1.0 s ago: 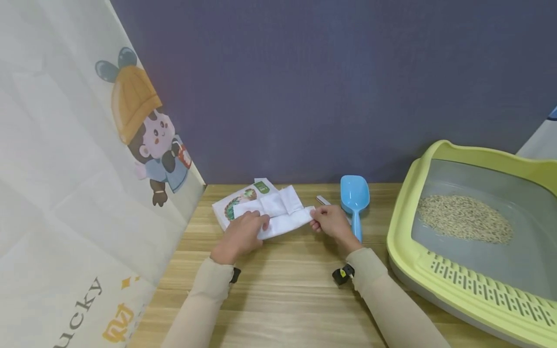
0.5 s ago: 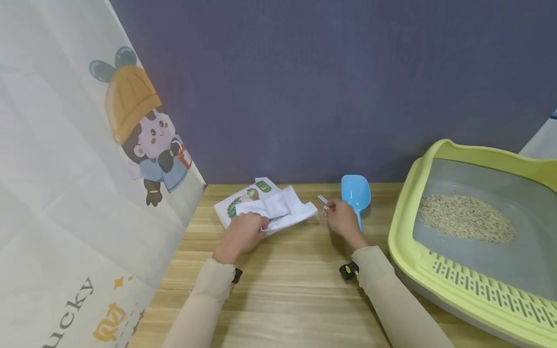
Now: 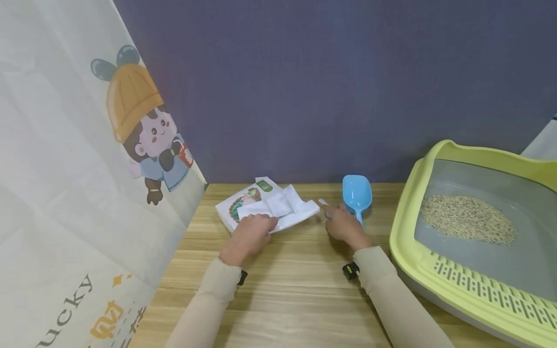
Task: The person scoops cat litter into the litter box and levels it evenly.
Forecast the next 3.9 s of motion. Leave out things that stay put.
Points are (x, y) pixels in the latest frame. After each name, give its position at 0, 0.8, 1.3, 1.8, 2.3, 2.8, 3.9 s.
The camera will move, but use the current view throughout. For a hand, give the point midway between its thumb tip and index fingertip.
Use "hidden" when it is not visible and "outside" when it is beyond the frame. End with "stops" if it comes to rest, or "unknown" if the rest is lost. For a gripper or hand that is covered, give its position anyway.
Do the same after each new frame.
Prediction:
metal bag clip: (326, 209) (328, 231) (320, 218) (309, 224) (295, 233) (291, 228) (294, 221)
right hand: (328, 215) (331, 219) (328, 207) (318, 226) (304, 235) (299, 231) (299, 227)

